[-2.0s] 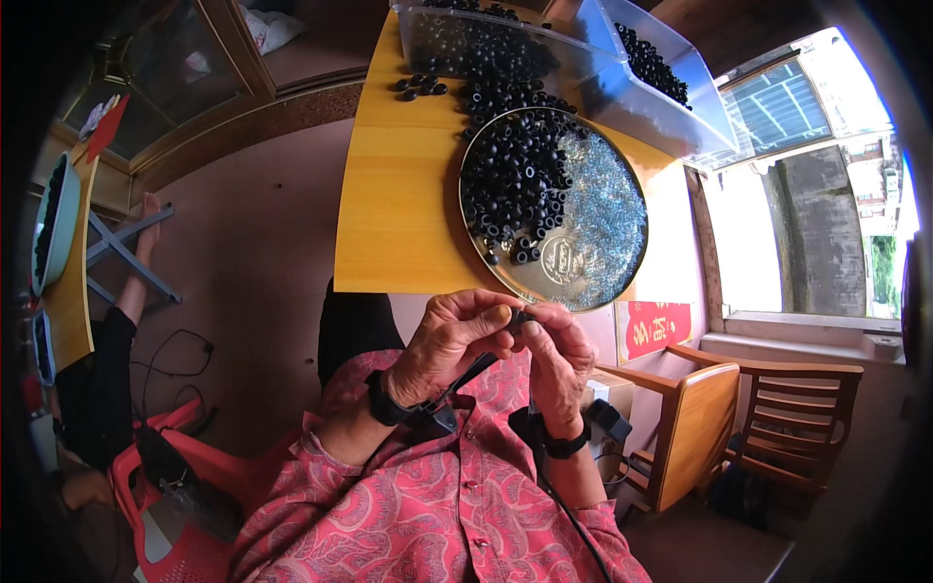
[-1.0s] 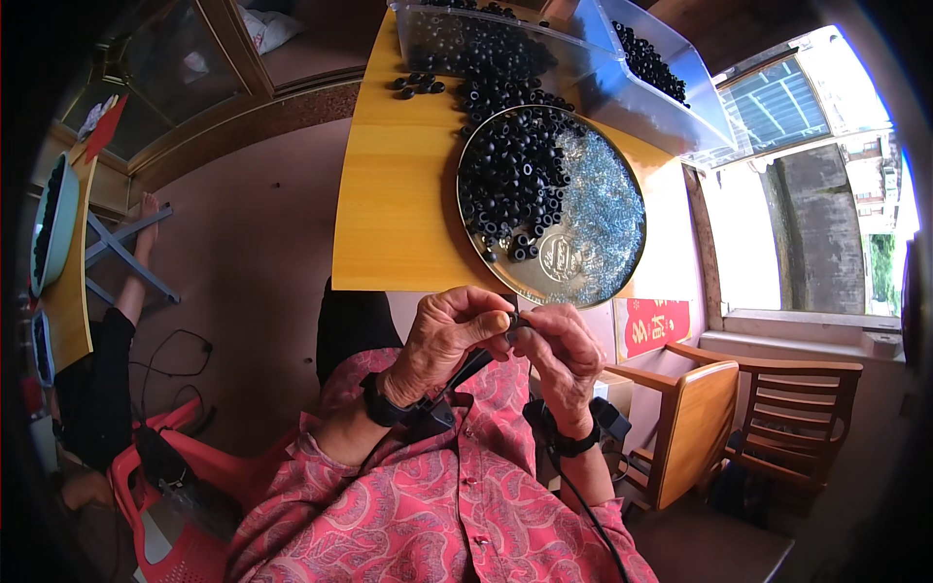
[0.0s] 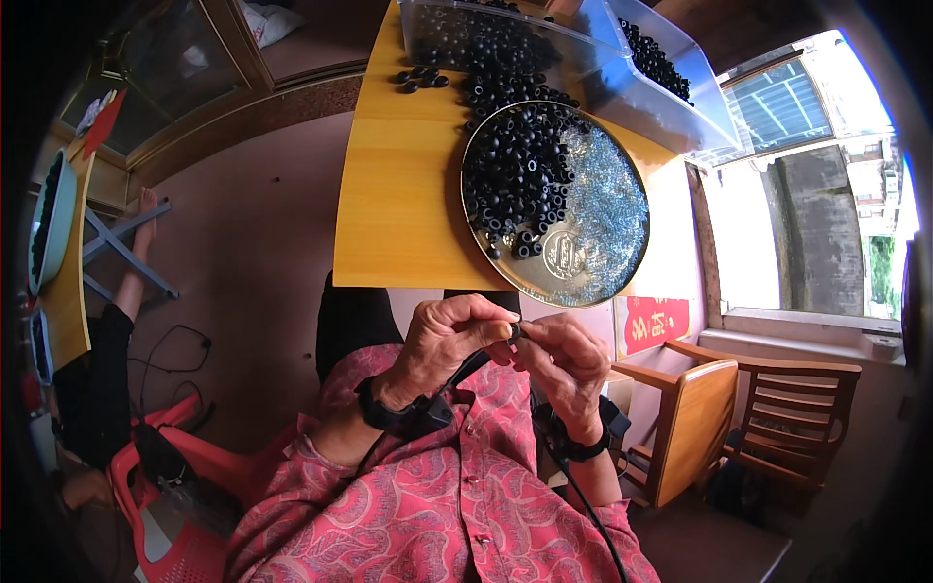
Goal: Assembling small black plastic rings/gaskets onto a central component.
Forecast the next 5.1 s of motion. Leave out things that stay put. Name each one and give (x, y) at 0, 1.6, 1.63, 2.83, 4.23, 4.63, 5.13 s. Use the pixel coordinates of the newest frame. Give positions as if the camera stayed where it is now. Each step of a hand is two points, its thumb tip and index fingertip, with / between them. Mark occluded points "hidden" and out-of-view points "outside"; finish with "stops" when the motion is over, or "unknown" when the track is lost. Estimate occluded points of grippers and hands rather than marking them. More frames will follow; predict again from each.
black plastic bead-shaped component: (515, 331) hidden hidden (490, 315) (488, 307) (483, 304) (494, 310)
left hand: (507, 329)/(515, 322) (501, 337)/(507, 333) (499, 337)/(506, 331) (480, 318)/(498, 303) (473, 306)/(499, 292) (467, 304)/(495, 281) (479, 306)/(500, 290)
right hand: (521, 348)/(527, 331) (506, 356)/(511, 343) (505, 356)/(509, 342) (461, 336)/(473, 286) (452, 335)/(481, 276) (589, 313)/(566, 280) (658, 287)/(645, 283)

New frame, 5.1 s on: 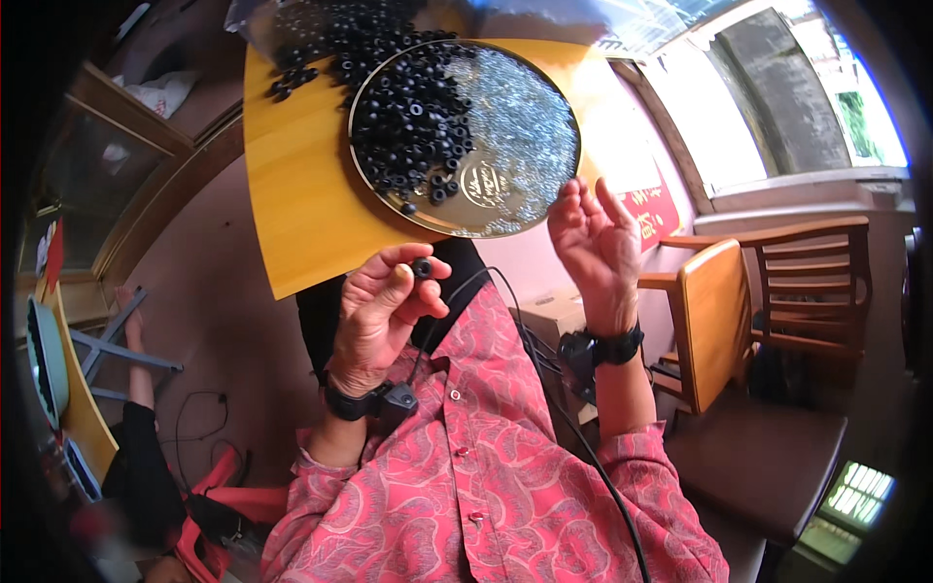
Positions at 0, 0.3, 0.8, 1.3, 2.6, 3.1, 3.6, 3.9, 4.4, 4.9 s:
black plastic bead-shaped component: (421, 268) (433, 272) (447, 286) (473, 281) (474, 277) (473, 279) (471, 285) stops
left hand: (402, 270)/(423, 246) (415, 273)/(438, 251) (440, 298)/(438, 275) (481, 301)/(469, 271) (467, 286)/(466, 265) (469, 288)/(466, 268) (462, 292)/(463, 274) (458, 288)/(465, 273) (455, 285)/(465, 269) (456, 282)/(454, 251)
right hand: (605, 184)/(587, 184) (646, 173)/(628, 170) (462, 294)/(460, 272) (482, 296)/(480, 276) (485, 296)/(487, 278) (477, 296)/(486, 277) (470, 301)/(485, 286) (468, 305)/(485, 282) (465, 310)/(466, 265) (463, 307)/(460, 264)

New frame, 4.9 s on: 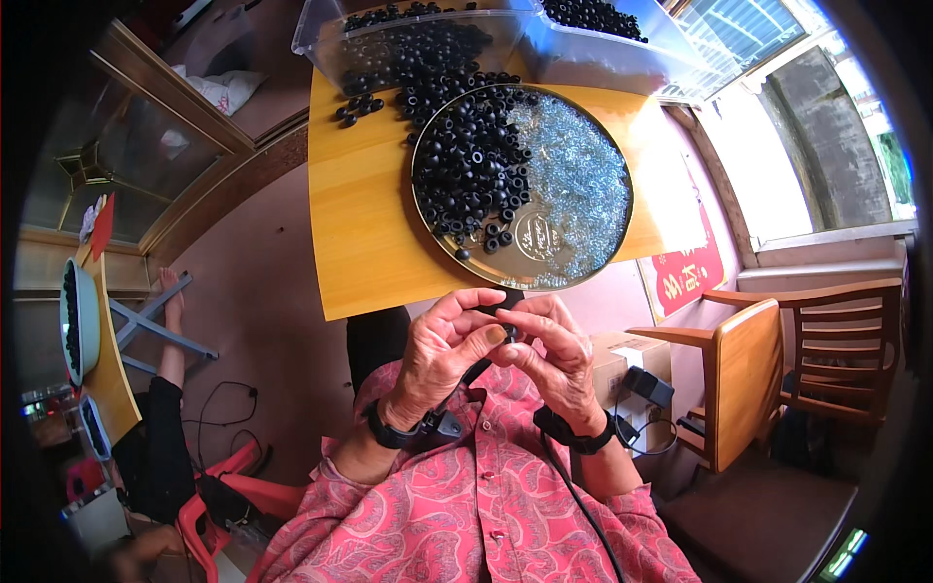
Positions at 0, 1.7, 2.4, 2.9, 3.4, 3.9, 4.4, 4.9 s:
black plastic bead-shaped component: (509, 332) (518, 336) (474, 227) hidden hidden hidden hidden hidden
black plastic bead-shaped component: (462, 254) (462, 254) (462, 254) (462, 254) (465, 263) (467, 273) (469, 283) (476, 291)
left hand: (499, 328)/(500, 297) (504, 358)/(512, 298) (463, 236)/(467, 219) (403, 13)/(404, 17) (468, 255)/(461, 246) (473, 253)/(462, 249) (459, 273)/(471, 269) (463, 282)/(482, 278)
right hand: (502, 352)/(505, 312) (520, 360)/(512, 319) (517, 323)/(502, 294) (514, 333)/(505, 309) (517, 317)/(516, 297) (505, 312)/(509, 292) (553, 279)/(557, 269) (560, 255)/(563, 251)

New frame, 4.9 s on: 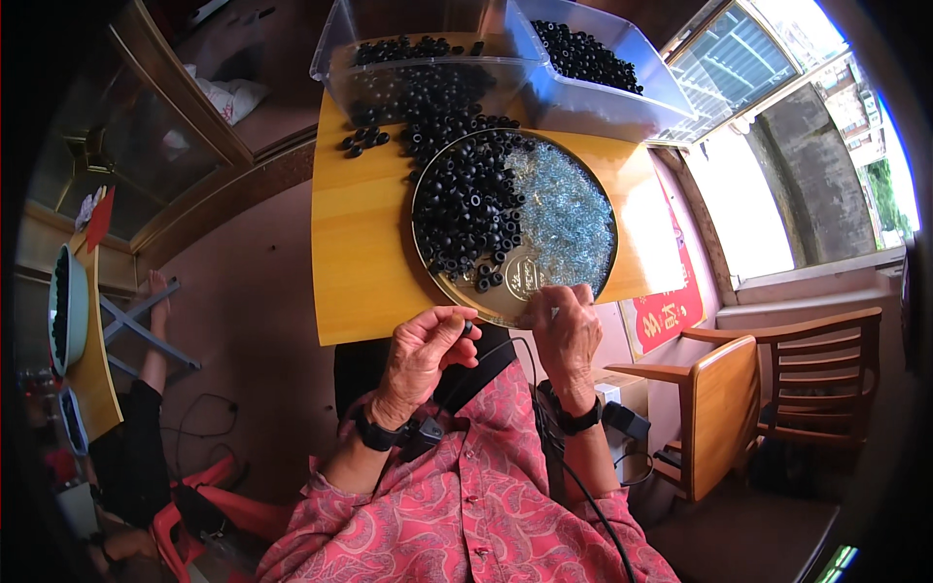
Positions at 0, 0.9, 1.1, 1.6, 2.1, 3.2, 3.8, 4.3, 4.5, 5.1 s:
black plastic bead-shaped component: (466, 326) (469, 328) (473, 330) (477, 333) hidden (439, 328) (431, 326) (454, 331) (465, 332) (473, 338)
left hand: (455, 317)/(472, 314) (454, 320)/(474, 314) (456, 321)/(473, 316) (466, 327)/(478, 322) (467, 340)/(481, 339) (425, 318)/(446, 316) (415, 319)/(436, 314) (438, 322)/(458, 315) (449, 324)/(471, 316) (456, 330)/(478, 323)
right hand: (545, 296)/(548, 292) (499, 335)/(502, 328) (492, 340)/(494, 334) (487, 342)/(495, 334) (477, 356)/(486, 348) (466, 307)/(469, 299) (463, 281)/(470, 272) (493, 318)/(488, 292) (496, 330)/(504, 298) (498, 333)/(497, 318)

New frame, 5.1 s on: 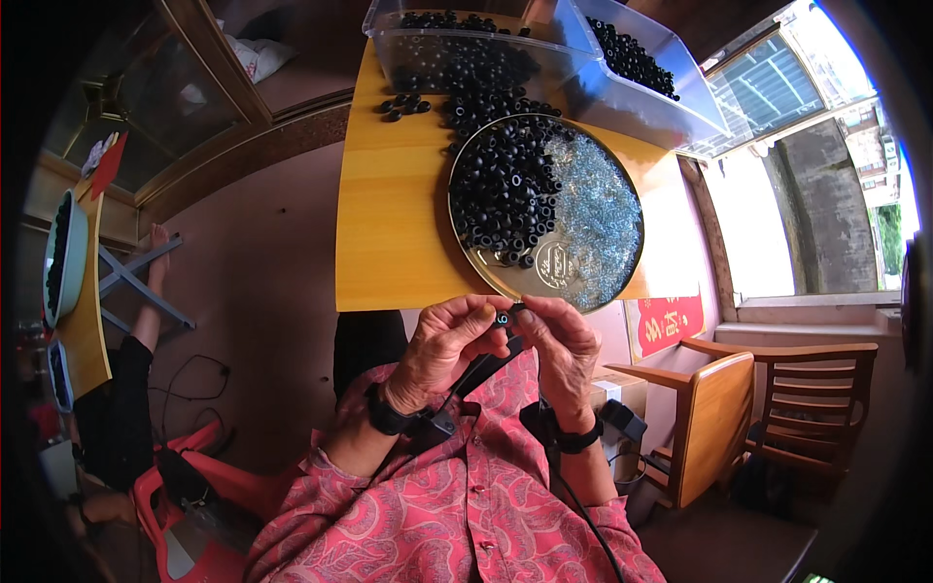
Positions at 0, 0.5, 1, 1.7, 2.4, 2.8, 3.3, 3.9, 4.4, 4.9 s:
black plastic bead-shaped component: (501, 319) (500, 319) (499, 319) (500, 322) (503, 328) (504, 330) (507, 328) (507, 329) (512, 334) (517, 340)
small black plastic ring: (518, 309) (518, 313) (515, 314) (510, 319) (510, 326) (513, 331) (520, 329) (518, 330) (519, 335) (522, 342)
left hand: (485, 309)/(507, 304) (482, 307)/(505, 305) (483, 305)/(504, 304) (486, 308)/(500, 305) (491, 315)/(502, 310) (495, 332)/(510, 316) (490, 330)/(505, 313) (492, 331)/(508, 314) (496, 337)/(508, 319) (504, 342)/(513, 327)
right hand: (526, 317)/(526, 301) (526, 322)/(531, 300) (521, 330)/(534, 292) (515, 333)/(529, 293) (517, 334)/(528, 303) (518, 340)/(535, 307) (528, 337)/(545, 303) (524, 338)/(541, 305) (523, 342)/(535, 316) (529, 350)/(544, 312)

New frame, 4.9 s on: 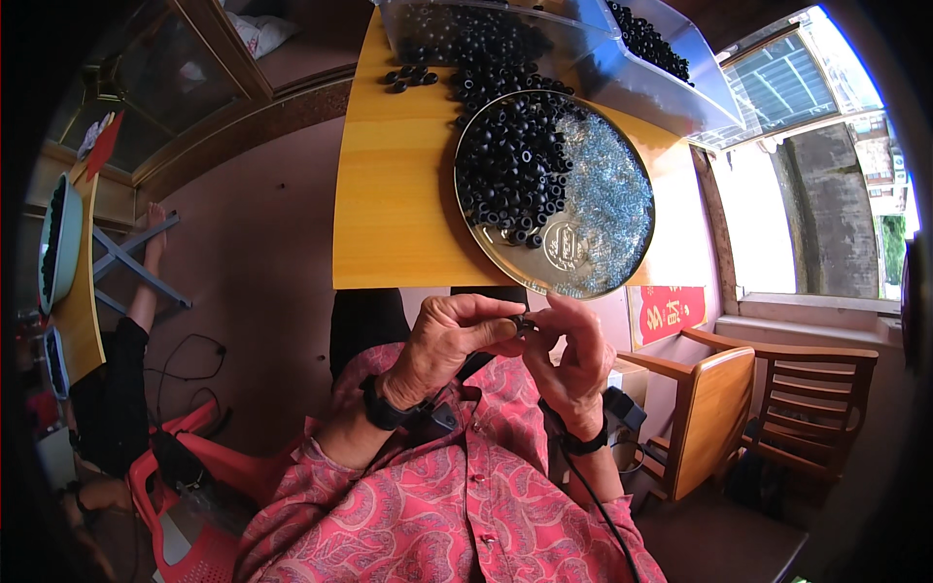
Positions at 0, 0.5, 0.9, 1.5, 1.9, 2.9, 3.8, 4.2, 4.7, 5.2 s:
black plastic bead-shaped component: (522, 324) (522, 328) hidden hidden hidden (505, 314) (522, 326) stops
small black plastic ring: (528, 325) (527, 331) hidden hidden hidden (508, 316) (528, 326) stops
left hand: (509, 325)/(518, 309) (510, 327)/(520, 316) (517, 331)/(520, 313) (521, 344)/(524, 327) (515, 335)/(530, 319) (491, 309)/(510, 298) (511, 332)/(522, 314) (512, 338)/(521, 314) stops
right hand: (534, 334)/(552, 295) (531, 341)/(556, 296) (525, 344)/(556, 292) (520, 354)/(566, 298) (532, 349)/(572, 300) (502, 330)/(513, 296) (527, 338)/(536, 319) stops

